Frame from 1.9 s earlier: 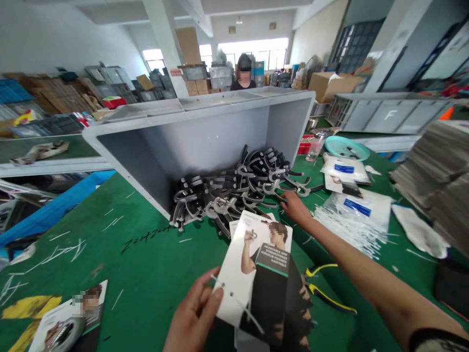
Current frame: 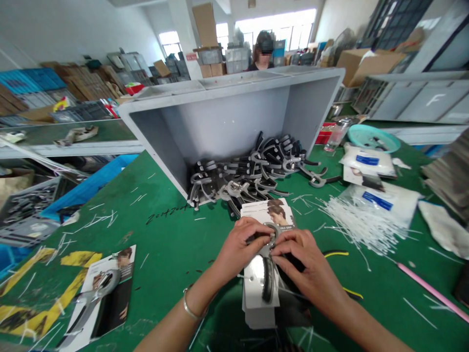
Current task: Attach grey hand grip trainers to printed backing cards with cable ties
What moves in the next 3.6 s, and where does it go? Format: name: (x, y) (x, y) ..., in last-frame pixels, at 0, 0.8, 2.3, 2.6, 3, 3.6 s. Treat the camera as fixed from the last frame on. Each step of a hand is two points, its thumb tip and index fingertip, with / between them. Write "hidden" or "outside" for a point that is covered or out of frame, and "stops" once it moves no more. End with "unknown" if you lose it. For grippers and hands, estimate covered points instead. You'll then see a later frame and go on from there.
left hand: (271, 239)/(275, 234) (270, 240)/(273, 239) (270, 239)/(269, 243) (282, 279)/(285, 281) (264, 290)/(253, 269) (256, 287)/(264, 283)
right hand: (276, 255)/(272, 255) (275, 249)/(275, 256) (274, 246)/(271, 251) (275, 243)/(270, 238) (284, 279)/(280, 278) (271, 281)/(263, 277)

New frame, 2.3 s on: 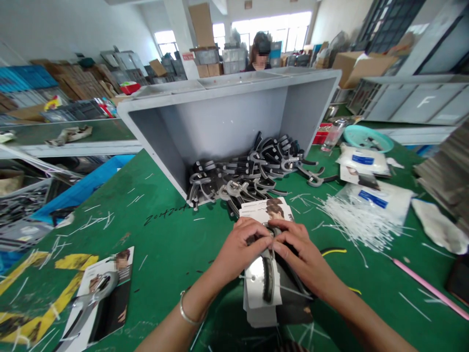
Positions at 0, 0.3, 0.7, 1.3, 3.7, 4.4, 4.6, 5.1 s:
printed backing card: (274, 266) (274, 266) (274, 266) (274, 266) (274, 266) (262, 246) (269, 245) (275, 243)
grey hand grip trainer: (273, 254) (272, 247) (272, 255) (273, 258) (288, 254) (260, 256) (279, 260) (282, 263)
yellow and black cutting pliers: (339, 270) (339, 270) (339, 270) (339, 270) (357, 278) (352, 246) (327, 274) (336, 288)
white cable tie: (261, 284) (261, 284) (261, 284) (263, 282) (271, 299) (239, 300) (246, 301) (265, 302)
left hand: (271, 238)/(270, 242) (284, 276)/(286, 279) (266, 288)/(255, 267) (259, 285)/(266, 281) (253, 287)/(249, 270) (248, 259)/(235, 235) (264, 252)/(253, 227) (271, 258)/(263, 226)
right hand: (275, 244)/(272, 249) (276, 241)/(271, 236) (286, 277)/(282, 276) (273, 278)/(265, 275) (334, 281)/(329, 277) (347, 267)/(333, 260) (346, 299)/(312, 267) (345, 302)/(326, 304)

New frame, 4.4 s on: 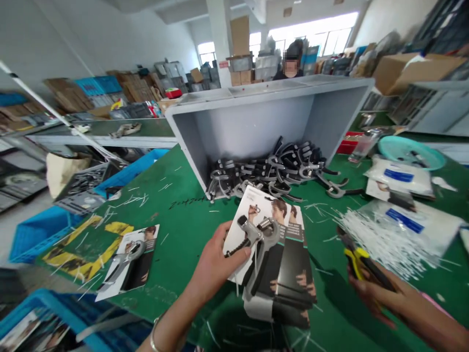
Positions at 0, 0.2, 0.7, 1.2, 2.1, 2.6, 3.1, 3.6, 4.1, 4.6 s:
printed backing card: (265, 241) (270, 240) (276, 236) (276, 238) (279, 227) (214, 221) (109, 271) stops
grey hand grip trainer: (259, 244) (275, 248) (276, 248) (277, 247) (272, 226) (199, 225) (104, 268) stops
yellow and black cutting pliers: (359, 259) (324, 278) (326, 285) (323, 275) (278, 296) (308, 293) (328, 290) (330, 297) stops
printed backing card: hidden hidden hidden hidden hidden (280, 252) (280, 252) (281, 250) (278, 247) (238, 250)
white cable tie: (237, 282) (243, 283) (259, 286) (258, 286) (255, 255) hidden hidden hidden hidden hidden
white cable tie: hidden hidden hidden hidden hidden hidden hidden hidden (340, 225) (306, 211)
left hand: (250, 248)/(242, 227) (265, 244)/(258, 222) (269, 250)/(267, 221) (270, 250)/(266, 221) (253, 225)/(257, 219) (181, 229)/(186, 222) (181, 243)/(181, 236) (267, 239)/(259, 222) (262, 240)/(257, 222) (230, 243)/(229, 226)
right hand: (349, 278)/(338, 271) (338, 302)/(312, 271) (329, 295)/(315, 299) (317, 283)/(315, 292) (278, 303)/(257, 298) unknown

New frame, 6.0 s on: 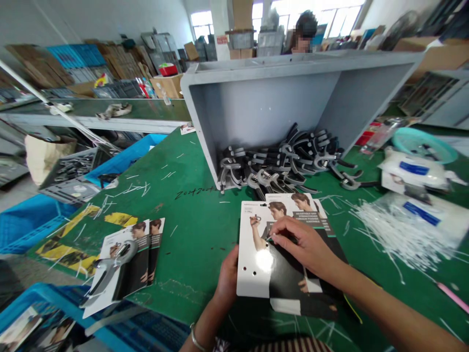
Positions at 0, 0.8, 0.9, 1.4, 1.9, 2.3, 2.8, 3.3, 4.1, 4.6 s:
printed backing card: (270, 250) (277, 258) (281, 258) (280, 261) (291, 251) (291, 247) (302, 261) (301, 249) (291, 264) (297, 260)
white cable tie: (270, 238) (277, 236) (282, 238) (278, 245) (287, 238) (286, 238) (320, 248) (312, 244) hidden hidden
white cable tie: hidden hidden hidden hidden hidden hidden hidden hidden (373, 218) (303, 213)
left hand: (252, 256)/(255, 250) (265, 256)/(265, 255) (268, 262)/(270, 254) (271, 259)/(272, 253) unknown
right hand: (275, 235)/(273, 237) (280, 237)/(278, 237) (286, 237)/(282, 239) (294, 250)/(281, 248) (304, 244)/(292, 243) (299, 249)/(294, 245) (339, 242)/(334, 242) (363, 222)/(365, 219) (369, 208)/(369, 216) (309, 218)/(306, 218)

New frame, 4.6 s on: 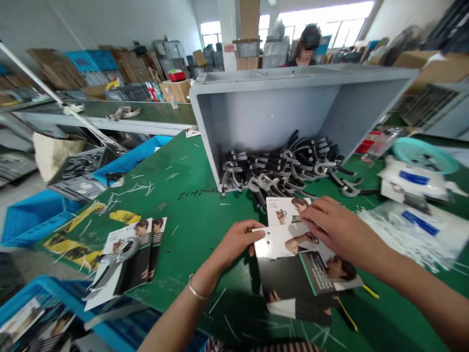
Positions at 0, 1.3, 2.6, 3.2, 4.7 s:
printed backing card: (295, 262) (288, 260) (286, 259) (280, 238) (310, 259)
grey hand grip trainer: (354, 191) (354, 191) (354, 191) (354, 191) (296, 245)
white cable tie: (302, 217) (265, 229) (264, 239) (255, 237) (318, 277)
left hand: (268, 232)/(270, 232) (254, 263)/(257, 259) (257, 241)/(252, 225) (260, 231)/(250, 222) (287, 237)/(293, 223)
right hand: (308, 222)/(305, 222) (273, 229)/(270, 233) (265, 240)/(262, 237) (343, 202)/(333, 199) (326, 236)/(311, 218)

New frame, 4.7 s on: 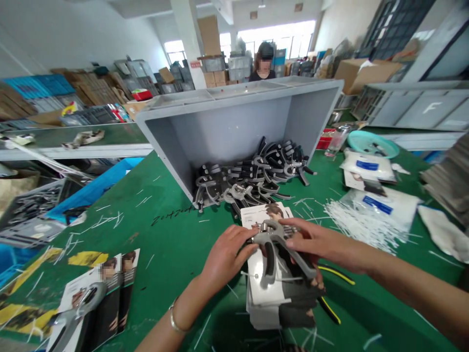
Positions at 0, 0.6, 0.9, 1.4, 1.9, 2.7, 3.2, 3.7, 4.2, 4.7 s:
grey hand grip trainer: (276, 249) (275, 256) (275, 256) (273, 258) (273, 259) (270, 257) (272, 255) stops
white cable tie: (258, 277) (258, 277) (258, 277) hidden hidden hidden (269, 288) (272, 281) stops
left hand: (257, 248)/(260, 233) (274, 241)/(280, 238) (275, 241)/(279, 241) (274, 239)/(278, 238) (274, 240)/(279, 240) (293, 300)/(297, 297) (266, 299)/(264, 292) (268, 286)/(270, 284) (269, 286)/(271, 285) (270, 287)/(274, 285)
right hand: (287, 241)/(277, 223) (281, 248)/(282, 252) (280, 249)/(279, 256) (279, 256)/(283, 264) (278, 255)/(282, 265) (280, 246)/(273, 236) (285, 299)/(282, 296) (281, 285)/(279, 287) (286, 286)/(286, 290) (282, 287)/(280, 289)

